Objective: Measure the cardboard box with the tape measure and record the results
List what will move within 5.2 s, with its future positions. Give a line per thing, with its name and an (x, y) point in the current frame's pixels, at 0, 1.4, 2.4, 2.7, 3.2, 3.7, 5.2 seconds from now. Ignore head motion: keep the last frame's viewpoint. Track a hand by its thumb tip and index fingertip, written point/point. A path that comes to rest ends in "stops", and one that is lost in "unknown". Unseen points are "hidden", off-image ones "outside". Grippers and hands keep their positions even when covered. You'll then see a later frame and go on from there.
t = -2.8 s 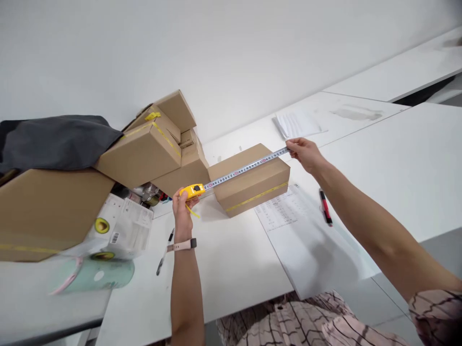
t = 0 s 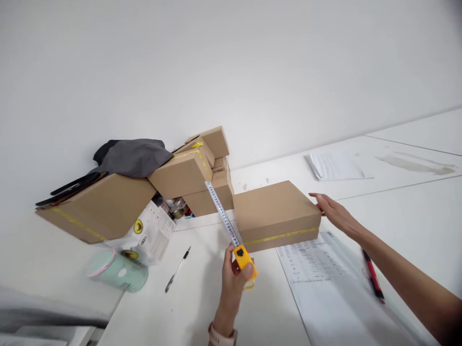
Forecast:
yellow tape measure: (243, 259) (296, 281) (278, 301) (291, 331) (318, 328) (293, 272) (287, 264)
small cardboard box with yellow tape stripe: (276, 215) (272, 206) (270, 216) (265, 210) stops
red and black pen: (373, 275) (373, 275) (373, 275) (373, 275) (373, 275) (388, 298) (346, 235)
left hand: (254, 263)/(241, 247) (312, 301)/(296, 268) (289, 331)/(279, 279) outside/(292, 303) outside/(306, 292) (292, 281)/(296, 255) (360, 312)/(344, 272)
right hand: (316, 198)/(309, 196) (286, 184)/(267, 182) (272, 205)/(274, 191) (301, 224)/(293, 216) (331, 281)/(328, 286) (364, 256)/(361, 248) (321, 221)/(322, 221)

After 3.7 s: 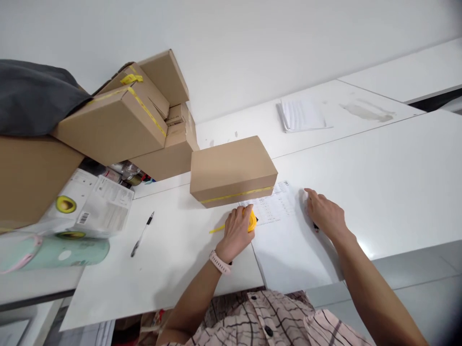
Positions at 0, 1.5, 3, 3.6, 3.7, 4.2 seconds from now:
red and black pen: (315, 225) (291, 177) (279, 186) stops
left hand: (248, 228)/(253, 207) (296, 240)/(290, 213) (290, 227)/(281, 206) stops
right hand: (307, 198)/(306, 191) (279, 173)/(280, 173) (268, 191)/(274, 198) stops

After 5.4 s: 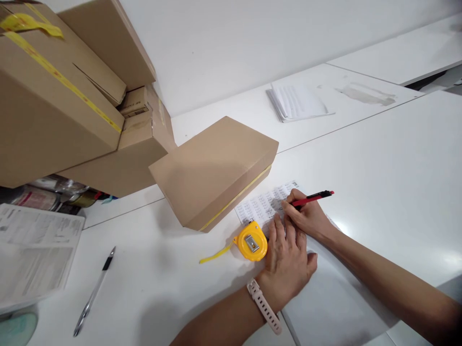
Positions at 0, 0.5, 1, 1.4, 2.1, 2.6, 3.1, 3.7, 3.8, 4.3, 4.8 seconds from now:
yellow tape measure: (252, 242) (252, 242) (252, 242) (256, 243) (271, 281) (169, 239) (174, 241) (145, 207) (148, 210) (161, 190) (163, 191)
small cardboard box with yellow tape stripe: (214, 173) (214, 173) (214, 173) (214, 173) (214, 173) (214, 173) (246, 181) (248, 177) (247, 178) (254, 175) (257, 179)
left hand: (315, 250)/(296, 221) (315, 250)/(297, 222) (314, 251)/(306, 231) (259, 247)/(249, 224) (283, 288)/(254, 242) (171, 249)/(141, 207) (176, 241)/(149, 184) (132, 200)/(141, 187) (134, 201)/(146, 190) (150, 184)/(157, 177) (150, 185)/(163, 178)
right hand: (280, 202)/(290, 209) (282, 199)/(292, 207) (317, 187)/(299, 179) (325, 182)/(308, 171) (313, 234)/(294, 229) (275, 127)/(276, 138) (344, 147)/(341, 166) (295, 130)/(295, 141) (292, 133)/(295, 144) (281, 135)/(282, 140) (283, 136)/(287, 145)

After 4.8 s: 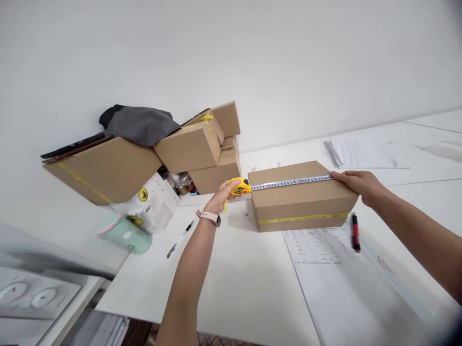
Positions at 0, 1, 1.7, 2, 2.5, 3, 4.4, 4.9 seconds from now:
yellow tape measure: (240, 187) (338, 254) (262, 239) (250, 207) (293, 218) (323, 248) (323, 284) (326, 315)
small cardboard box with yellow tape stripe: (302, 196) (295, 198) (299, 199) (304, 189) (295, 174) (292, 174) (291, 180) (292, 195)
left hand: (240, 179)/(242, 180) (353, 241)/(346, 240) (271, 238)/(260, 223) (257, 203)/(252, 196) (310, 218)/(294, 205) (341, 250)/(323, 237) (351, 314)/(322, 268) unknown
right hand: (329, 173)/(334, 181) (281, 166)/(286, 171) (352, 174)/(338, 176) (324, 154)/(327, 160) (302, 138)/(302, 154) (292, 137)/(300, 155) (295, 150)/(305, 159) (406, 175)/(345, 179)

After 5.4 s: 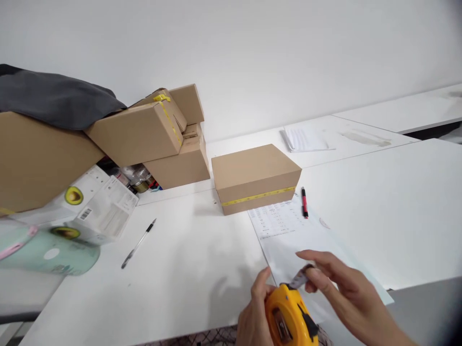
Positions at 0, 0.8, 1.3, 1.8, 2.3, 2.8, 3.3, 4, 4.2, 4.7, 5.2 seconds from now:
yellow tape measure: (290, 317) (238, 163) stops
red and black pen: (304, 203) (316, 198) (347, 194) (304, 197) stops
right hand: (313, 264)/(303, 252) (314, 201)/(306, 197) (338, 180)/(328, 194) (286, 197)/(288, 202) (285, 199)/(293, 204) (284, 200)/(292, 206) (284, 199)/(293, 205) stops

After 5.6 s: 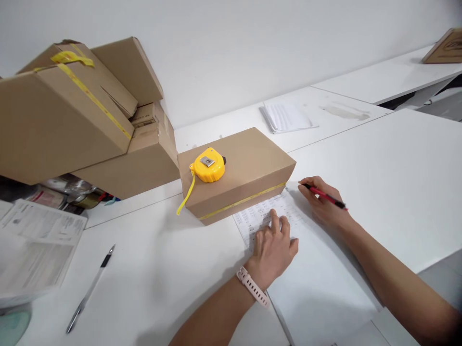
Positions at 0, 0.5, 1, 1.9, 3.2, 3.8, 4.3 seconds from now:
yellow tape measure: (209, 165) (209, 165) (210, 166) (134, 200) (151, 183) (140, 191) (148, 192)
red and black pen: (323, 195) (281, 199) stops
left hand: (295, 239)/(283, 217) (254, 197)/(254, 184) (223, 177)/(206, 163) (117, 203)/(117, 190) (132, 174)/(138, 174) (122, 183)/(129, 183) (130, 181)/(134, 181)
right hand: (300, 189)/(300, 189) (309, 189)/(294, 177) (317, 179)/(305, 171) (291, 120)/(295, 122) (258, 143)/(262, 153) (255, 145)/(258, 150) (252, 145)/(263, 152)

